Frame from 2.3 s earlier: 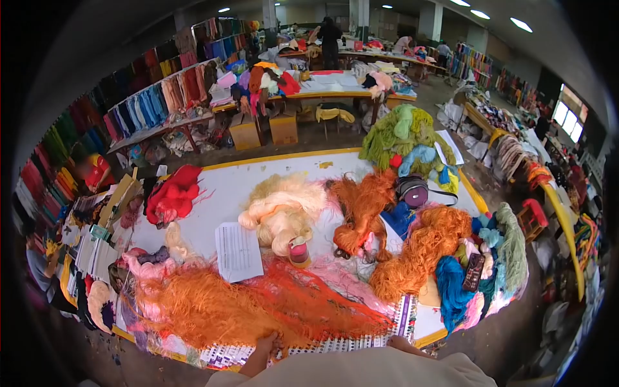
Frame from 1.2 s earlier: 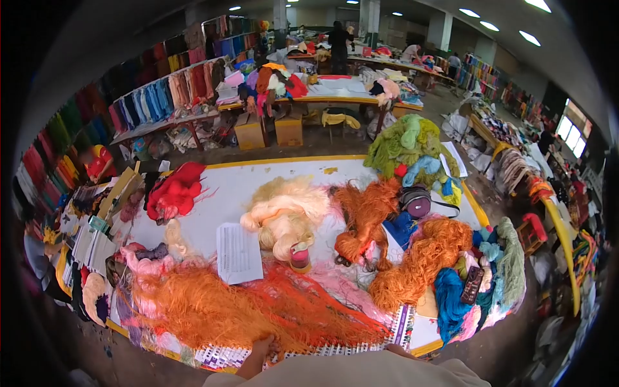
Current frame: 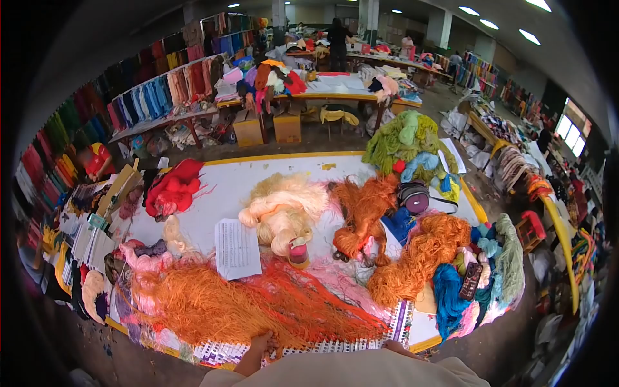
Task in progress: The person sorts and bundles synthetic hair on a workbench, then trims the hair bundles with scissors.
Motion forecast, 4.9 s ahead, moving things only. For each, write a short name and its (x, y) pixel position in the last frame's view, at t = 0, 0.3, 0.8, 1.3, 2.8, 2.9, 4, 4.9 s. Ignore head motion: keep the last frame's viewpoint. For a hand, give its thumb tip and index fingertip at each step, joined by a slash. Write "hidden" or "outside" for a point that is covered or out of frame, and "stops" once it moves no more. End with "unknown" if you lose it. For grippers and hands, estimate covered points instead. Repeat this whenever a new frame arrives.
long light-orange thread bundle: (209, 308) (209, 308) (209, 307) (209, 307) (201, 313) (196, 314) (190, 314) (189, 313)
left hand: (272, 331)/(275, 341) (272, 331)/(275, 341) (272, 331)/(275, 341) (272, 331)/(275, 341) (263, 348)/(265, 355) (257, 352)/(259, 360) (231, 347)/(236, 353) (227, 347)/(231, 352)
right hand: (381, 347)/(384, 349) (381, 346)/(383, 349) (382, 349)/(384, 349) (381, 349)/(383, 350) (325, 376)/(332, 378) (322, 377)/(330, 379) (324, 384)/(329, 386) (325, 383)/(329, 385)

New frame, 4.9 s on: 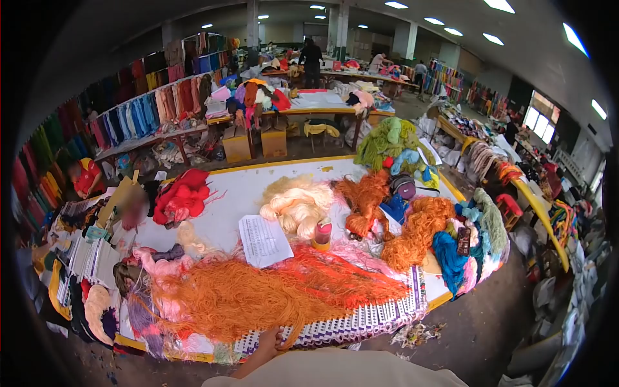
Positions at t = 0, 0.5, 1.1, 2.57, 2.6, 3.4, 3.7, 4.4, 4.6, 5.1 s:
long light-orange thread bundle: (234, 300) (234, 299) (271, 290) (303, 289) (302, 288) (302, 288) (312, 282) (307, 286) (311, 283) (291, 281)
left hand: (277, 326)/(282, 331) (277, 329)/(281, 333) (262, 286)/(272, 287) (359, 306)/(359, 309) (356, 305)/(356, 308) (360, 303)/(355, 306) (358, 297)/(362, 300) (349, 295)/(350, 297) (302, 276)/(304, 278) (338, 276)/(345, 280)
right hand: (369, 346)/(372, 349) (371, 349)/(372, 351) (400, 326)/(399, 331) (369, 305)/(370, 304) (369, 305)/(370, 304) (369, 305)/(370, 305) (369, 306)/(370, 306) (368, 312)/(369, 308) (367, 312)/(370, 308) (363, 302)/(364, 301)

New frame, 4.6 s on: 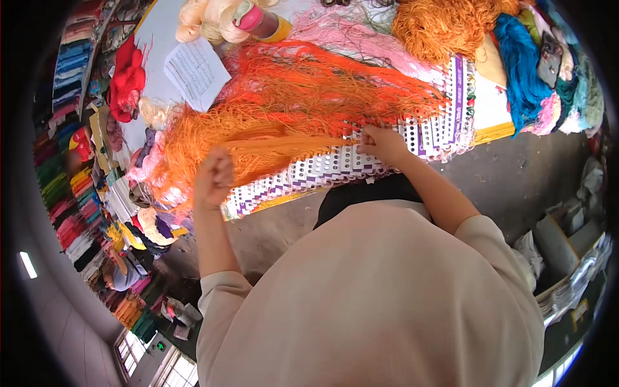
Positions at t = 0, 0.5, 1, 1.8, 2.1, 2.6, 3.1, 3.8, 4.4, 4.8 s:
long light-orange thread bundle: (237, 148) (195, 180) (173, 235) (173, 246) (172, 249) (173, 253) (174, 257) (212, 202) (236, 156) (241, 148)
left hand: (214, 150)/(217, 155) (241, 166)/(264, 160) (245, 218)/(274, 197) (255, 238)/(275, 226) (238, 233)/(266, 228) (248, 245)/(269, 236) (250, 252)/(267, 250) (148, 176)/(146, 183) (346, 141)/(352, 144) (364, 142)/(368, 144)
right hand: (362, 152)/(368, 141) (339, 155)/(344, 149) (279, 220)/(276, 214) (275, 238)/(278, 237) (283, 240)/(284, 238) (274, 250)/(277, 250) (278, 256)/(280, 255) (551, 203)/(547, 209) (395, 135)/(395, 131) (373, 137)/(375, 134)

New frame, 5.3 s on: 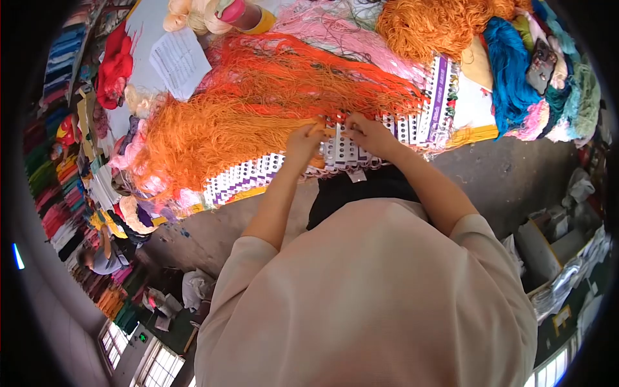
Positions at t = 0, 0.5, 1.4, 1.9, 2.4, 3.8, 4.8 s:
long light-orange thread bundle: (221, 135) (218, 137) (216, 143) (169, 184) (153, 219) (152, 212) (129, 226)
left hand: (322, 132)/(324, 136) (325, 130)/(326, 134) (164, 147)/(169, 149) (226, 154)/(247, 148) (247, 177)/(274, 164) (236, 165)/(264, 156) (199, 153)/(214, 145)
right hand: (349, 133)/(352, 128) (347, 137)/(348, 131) (344, 144)/(350, 131) (306, 150)/(307, 147) (275, 187)/(273, 183) (273, 175)/(273, 176) (258, 189)/(270, 196)

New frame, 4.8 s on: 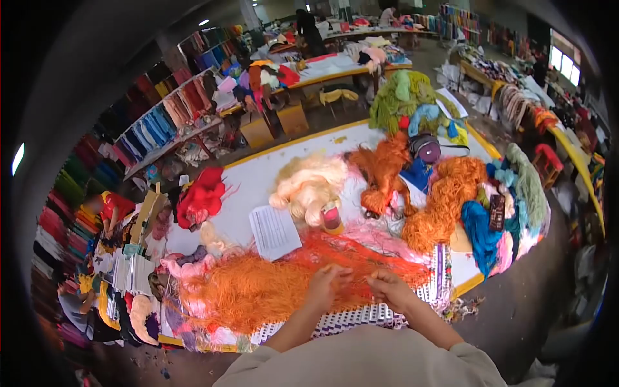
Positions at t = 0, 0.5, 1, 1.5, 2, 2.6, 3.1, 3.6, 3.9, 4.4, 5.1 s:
long light-orange thread bundle: (250, 290) (257, 291) (264, 286) (301, 290) (308, 287) (318, 283) (326, 279) (319, 282) (318, 283) (306, 279) (296, 288)
left hand: (335, 266)/(343, 266) (361, 301)/(362, 305) (286, 271)/(288, 273) (287, 279)/(293, 278) (387, 298)/(387, 302) (377, 292)/(378, 297) (386, 290)/(389, 294) (373, 291)/(374, 296) (289, 263)/(293, 264) (359, 268)/(373, 265) (371, 277)/(384, 274)
right hand: (370, 279)/(373, 284) (370, 304)/(372, 308) (431, 284)/(426, 287) (482, 290)/(483, 288) (393, 296)/(394, 295) (395, 296)/(396, 295) (394, 296)/(395, 296) (393, 304)/(395, 298) (392, 302)/(396, 298) (386, 278)/(386, 277) (378, 288)/(377, 287)

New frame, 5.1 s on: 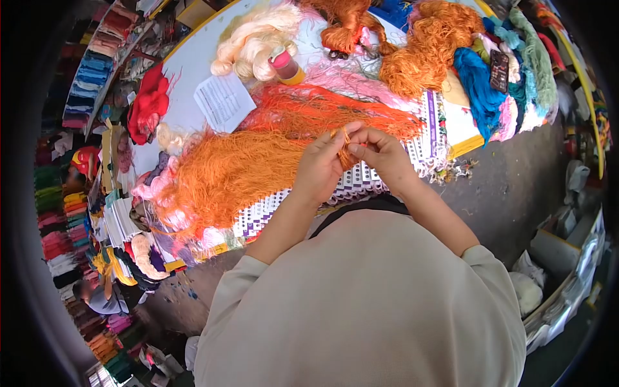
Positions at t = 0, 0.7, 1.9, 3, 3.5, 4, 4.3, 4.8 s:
long light-orange thread bundle: (234, 171) (230, 180) (225, 185) (285, 148) (275, 155) (277, 148) (282, 146) (281, 146)
left hand: (338, 133)/(358, 126) (330, 139)/(350, 139) (329, 145)/(352, 139) (211, 147)/(211, 147) (245, 146)/(249, 145) (382, 150)/(382, 156) (383, 148)/(385, 154) (364, 152)/(368, 156)
right hand: (352, 148)/(351, 146) (370, 144)/(365, 143) (349, 156)/(346, 153) (515, 124)/(508, 124) (499, 123)/(497, 117) (387, 147)/(386, 147) stops

